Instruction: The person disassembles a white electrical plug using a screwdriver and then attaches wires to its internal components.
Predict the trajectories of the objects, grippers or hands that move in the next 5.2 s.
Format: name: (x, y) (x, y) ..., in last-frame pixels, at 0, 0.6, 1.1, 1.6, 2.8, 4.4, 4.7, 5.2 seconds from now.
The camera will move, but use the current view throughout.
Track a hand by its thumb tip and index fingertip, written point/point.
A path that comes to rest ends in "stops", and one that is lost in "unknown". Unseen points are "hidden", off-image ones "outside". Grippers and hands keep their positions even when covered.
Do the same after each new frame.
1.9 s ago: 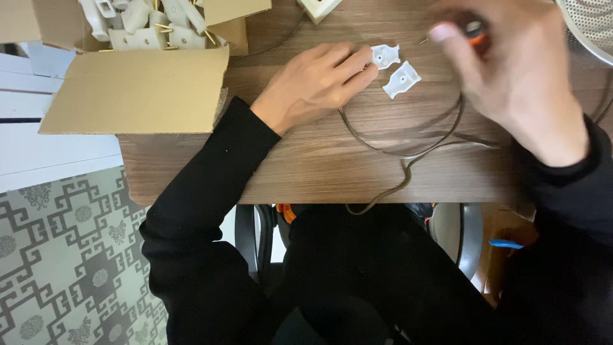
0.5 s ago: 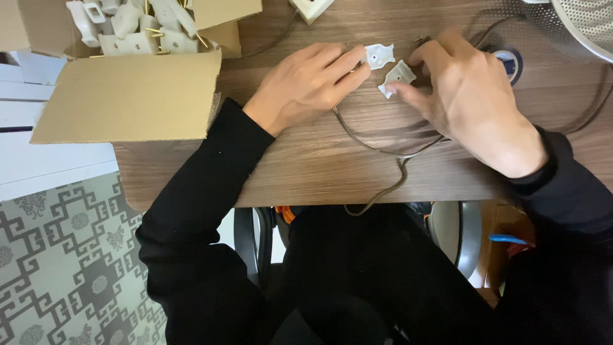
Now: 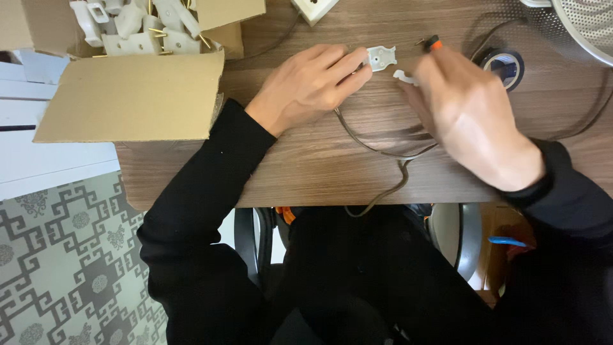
white plug half with brass pins: (381, 58) (381, 59) (371, 59) (367, 59) (371, 69) (346, 28) (350, 30) (350, 32)
white plug cover half: (405, 78) (398, 95) (377, 60) (373, 58) (377, 68) (351, 27) (355, 30) (355, 32)
left hand: (346, 62)/(359, 70) (345, 62)/(358, 69) (349, 62)/(361, 67) (348, 58)/(345, 72) (377, 81)/(375, 52) (342, 38)/(345, 5) (346, 37)/(350, 8) (343, 42)/(349, 6)
right hand: (414, 77)/(418, 78) (398, 108)/(398, 90) (382, 71)/(379, 54) (376, 66)/(374, 54) (378, 71)/(384, 61) unknown

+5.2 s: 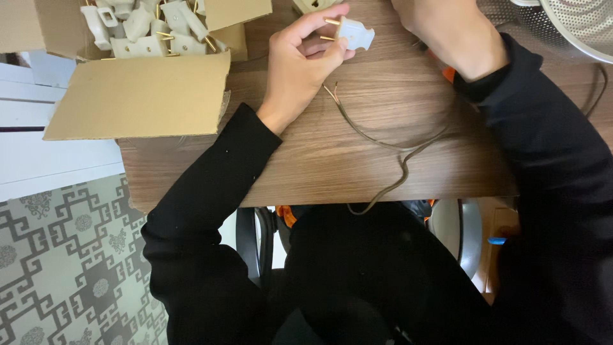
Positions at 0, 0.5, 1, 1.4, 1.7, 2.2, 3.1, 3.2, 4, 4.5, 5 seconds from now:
white plug half with brass pins: (351, 34) (353, 36) (358, 45) (364, 47) (371, 52) (380, 74) (376, 71) (377, 72) (375, 65) stops
white plug cover half: (355, 34) (358, 37) (361, 48) (368, 49) (375, 55) (383, 76) hidden hidden hidden hidden hidden
left hand: (345, 45)/(350, 10) (350, 48)/(354, 24) (358, 56)/(359, 26) (361, 57)/(361, 30) (364, 64)/(367, 36) (366, 77)/(378, 66) (360, 92)/(375, 76) (372, 88)/(376, 76) (366, 87)/(373, 84) (366, 85)/(373, 85) (359, 77)/(369, 83)

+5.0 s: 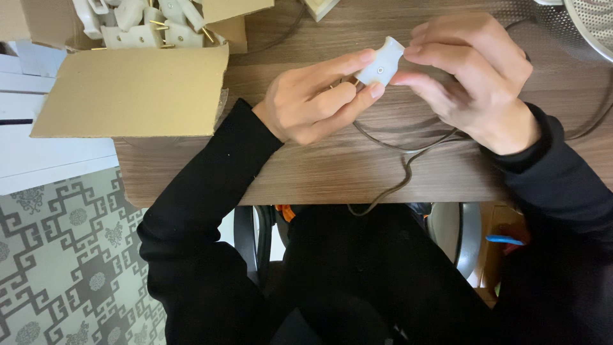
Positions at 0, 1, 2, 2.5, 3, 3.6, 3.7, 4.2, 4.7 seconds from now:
white plug half with brass pins: (381, 64) (377, 41) (353, 31) (362, 44) (357, 48) (361, 46) (361, 45) (357, 46) (357, 41)
white plug cover half: hidden (379, 45) (357, 30) (366, 42) (360, 47) (364, 44) (364, 43) (359, 45) (360, 39)
small metal screw: hidden hidden hidden (402, 42) (364, 51) (363, 48) (363, 48) (362, 46) (357, 41)
left hand: (364, 75)/(375, 83) (365, 53)/(363, 40) (351, 35)/(352, 12) (352, 36)/(357, 22) (358, 37)/(363, 25) (359, 39)/(362, 26) (357, 39)/(360, 25) (357, 38)/(360, 23) (348, 31)/(353, 17)
right hand: (388, 74)/(411, 50) (428, 22)/(429, 24) (428, 40)/(437, 38) (407, 37)/(409, 43) (366, 47)/(371, 47) (365, 52)/(366, 47) (367, 47)/(369, 46) (356, 54)/(370, 39) (415, 41)/(442, 33)

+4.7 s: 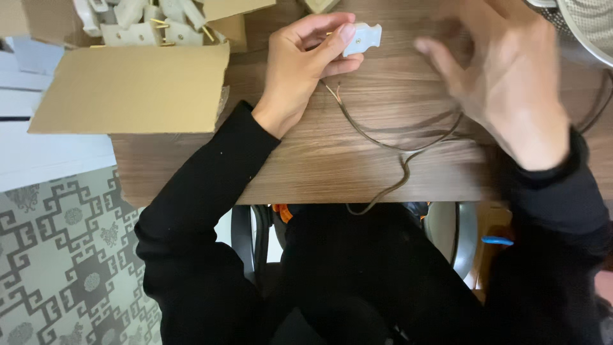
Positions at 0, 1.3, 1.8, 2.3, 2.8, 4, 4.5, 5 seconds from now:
white plug half with brass pins: (358, 40) outside outside outside outside outside outside outside
white plug cover half: (362, 38) outside outside outside outside outside outside outside
small metal screw: (358, 40) hidden hidden outside outside outside outside outside
left hand: (350, 30)/(354, 17) outside outside outside outside outside outside outside
right hand: (415, 42)/(442, 34) outside outside outside outside outside outside outside

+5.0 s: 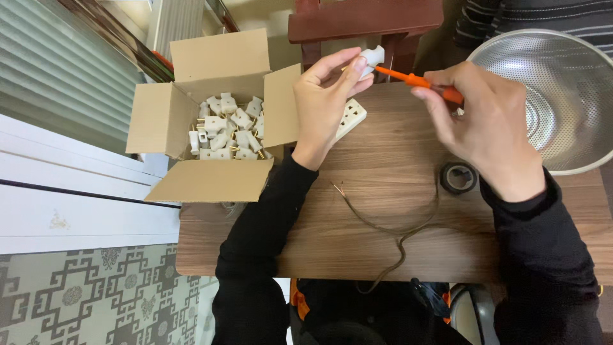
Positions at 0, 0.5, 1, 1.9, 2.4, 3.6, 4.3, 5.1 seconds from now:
right hand: (415, 88)/(435, 83) (424, 77)/(443, 72) (425, 89)/(444, 74) (422, 83)/(441, 75) (426, 80)/(443, 73) (424, 85)/(423, 74) (417, 79)/(429, 80) (420, 87)/(421, 75)

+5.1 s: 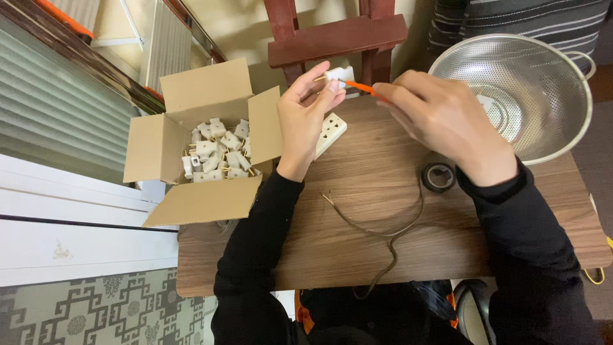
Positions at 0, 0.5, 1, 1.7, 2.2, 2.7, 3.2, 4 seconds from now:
orange screwdriver: (374, 92) (379, 95) (383, 92) (384, 92) (383, 91) (386, 89) (474, 72) (395, 90)
white plug half with brass pins: (337, 78) (338, 78) (338, 76) (338, 78) (338, 78) (338, 75) (354, 85) (373, 98)
white plug cover half: (340, 78) (340, 79) (341, 78) (341, 78) (341, 78) (341, 75) (357, 85) (376, 98)
small metal screw: (339, 80) (340, 81) (342, 81) (342, 81) (342, 81) (339, 78) (353, 86) hidden
left hand: (336, 84)/(328, 64) (337, 86)/(331, 70) (338, 86)/(332, 70) (339, 86)/(331, 71) (339, 86)/(331, 71) (331, 82)/(327, 66) (342, 87)/(350, 66) (362, 102)/(365, 89)
right hand: (382, 98)/(381, 87) (380, 99)/(381, 88) (382, 98)/(382, 86) (381, 96)/(383, 87) (380, 96)/(382, 86) (381, 94)/(385, 83) (472, 27)/(466, 41) (381, 100)/(387, 92)

